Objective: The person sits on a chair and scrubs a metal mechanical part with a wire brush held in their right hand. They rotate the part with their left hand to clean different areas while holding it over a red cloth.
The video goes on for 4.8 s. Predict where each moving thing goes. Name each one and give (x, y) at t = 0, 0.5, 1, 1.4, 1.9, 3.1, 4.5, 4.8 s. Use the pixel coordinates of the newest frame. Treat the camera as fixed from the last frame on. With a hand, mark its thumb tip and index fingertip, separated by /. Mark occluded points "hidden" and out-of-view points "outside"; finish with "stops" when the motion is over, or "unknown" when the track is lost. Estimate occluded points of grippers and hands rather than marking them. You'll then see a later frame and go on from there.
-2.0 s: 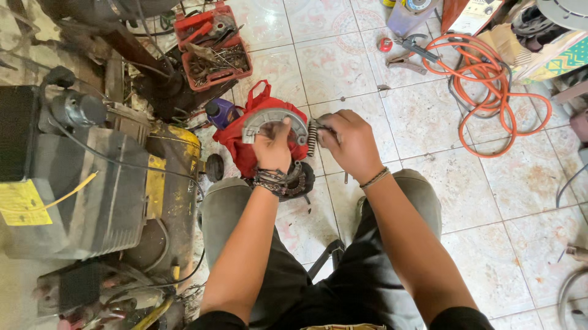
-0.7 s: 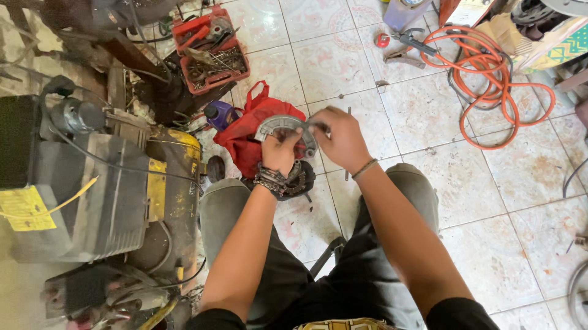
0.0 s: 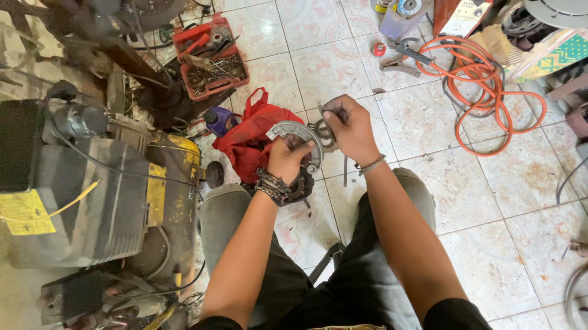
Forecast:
curved metal brake shoe with spring: (302, 131) (309, 135) (307, 133) (318, 138) (316, 139) (310, 132) (324, 144) (328, 146)
thin metal scrubbing tool: (334, 112) (326, 122) (326, 131) (330, 110) (325, 126) (327, 129) (339, 106) (339, 103)
left hand: (313, 141)/(308, 147) (313, 142)/(312, 148) (310, 144)/(311, 142) (323, 155)/(319, 153) (322, 152)/(317, 152) (317, 148)/(312, 149) (324, 158)/(321, 158) (328, 164)/(326, 164)
right hand: (326, 113)/(324, 112) (318, 121)/(323, 121) (312, 132)/(313, 128) (323, 110)/(326, 106) (315, 125)/(317, 122) (317, 133)/(319, 131) (332, 104)/(333, 103) (334, 102)/(333, 101)

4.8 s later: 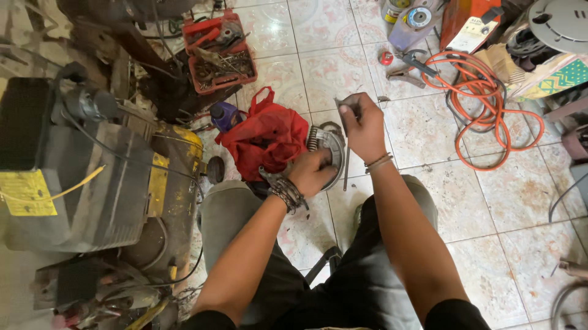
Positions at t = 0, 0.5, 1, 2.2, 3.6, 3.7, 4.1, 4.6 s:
curved metal brake shoe with spring: (335, 148) (332, 150) (327, 143) (315, 129) (311, 128) (315, 131) stops
thin metal scrubbing tool: (350, 107) (342, 123) (349, 118) (331, 127) stops
left hand: (334, 167)/(332, 166) (332, 162)/(328, 167) (328, 157)/(320, 164) (323, 147)/(318, 147) (317, 146)/(311, 145) (323, 153)/(317, 150) (318, 148)/(312, 145) (322, 153)/(315, 149)
right hand: (345, 105)/(344, 104) (328, 120)/(338, 121) (343, 117)/(341, 118) (322, 123)/(326, 123) stops

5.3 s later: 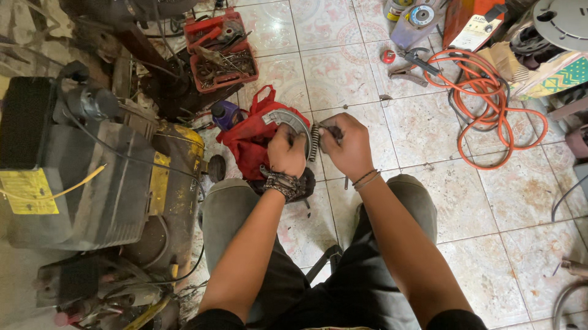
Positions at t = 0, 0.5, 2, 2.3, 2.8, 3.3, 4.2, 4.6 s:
curved metal brake shoe with spring: (294, 121) (304, 124) (309, 130) (309, 130) (311, 130) (302, 125) (311, 127) (311, 128)
left hand: (301, 134)/(297, 136) (309, 142)/(306, 142) (316, 149)/(311, 148) (317, 149)/(311, 147) (316, 150)/(310, 148) (308, 139)/(303, 143) (314, 140)/(311, 145) (315, 145)/(312, 145)

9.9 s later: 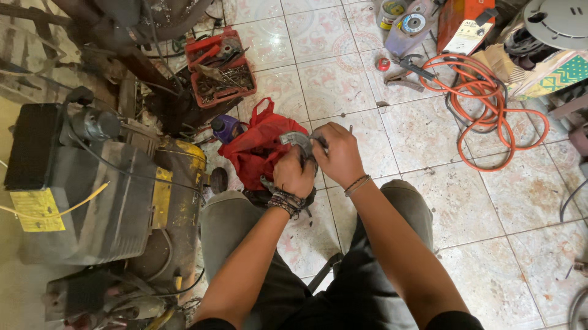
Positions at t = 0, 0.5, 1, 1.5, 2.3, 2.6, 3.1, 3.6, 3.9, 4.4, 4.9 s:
curved metal brake shoe with spring: (302, 141) (303, 143) (300, 141) (300, 139) (303, 140) (302, 138) (305, 140) (292, 134) (296, 137) (301, 140) (302, 140)
left hand: (308, 160)/(304, 159) (311, 159)/(306, 160) (306, 159)/(301, 160) (306, 155)/(301, 156) (310, 158)/(307, 160) (309, 157)/(304, 159) (315, 159)/(310, 158) (298, 146)/(297, 149) (302, 151)/(301, 153) (309, 159)/(305, 159) (308, 158)/(303, 159)

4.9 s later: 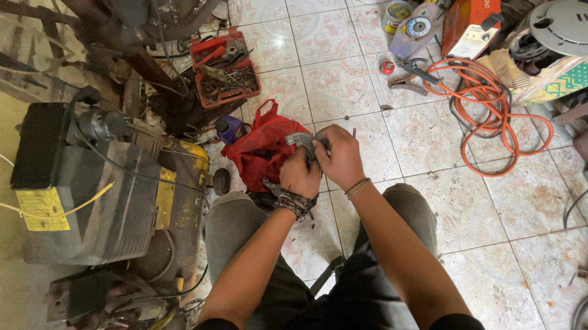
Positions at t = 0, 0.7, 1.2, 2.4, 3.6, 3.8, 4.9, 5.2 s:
left hand: (312, 160)/(307, 162) (315, 157)/(309, 157) (317, 159)/(311, 158) (307, 147)/(305, 152) (313, 155)/(308, 156) (311, 152)/(306, 153) (319, 158)/(312, 155) (320, 157)/(313, 156)

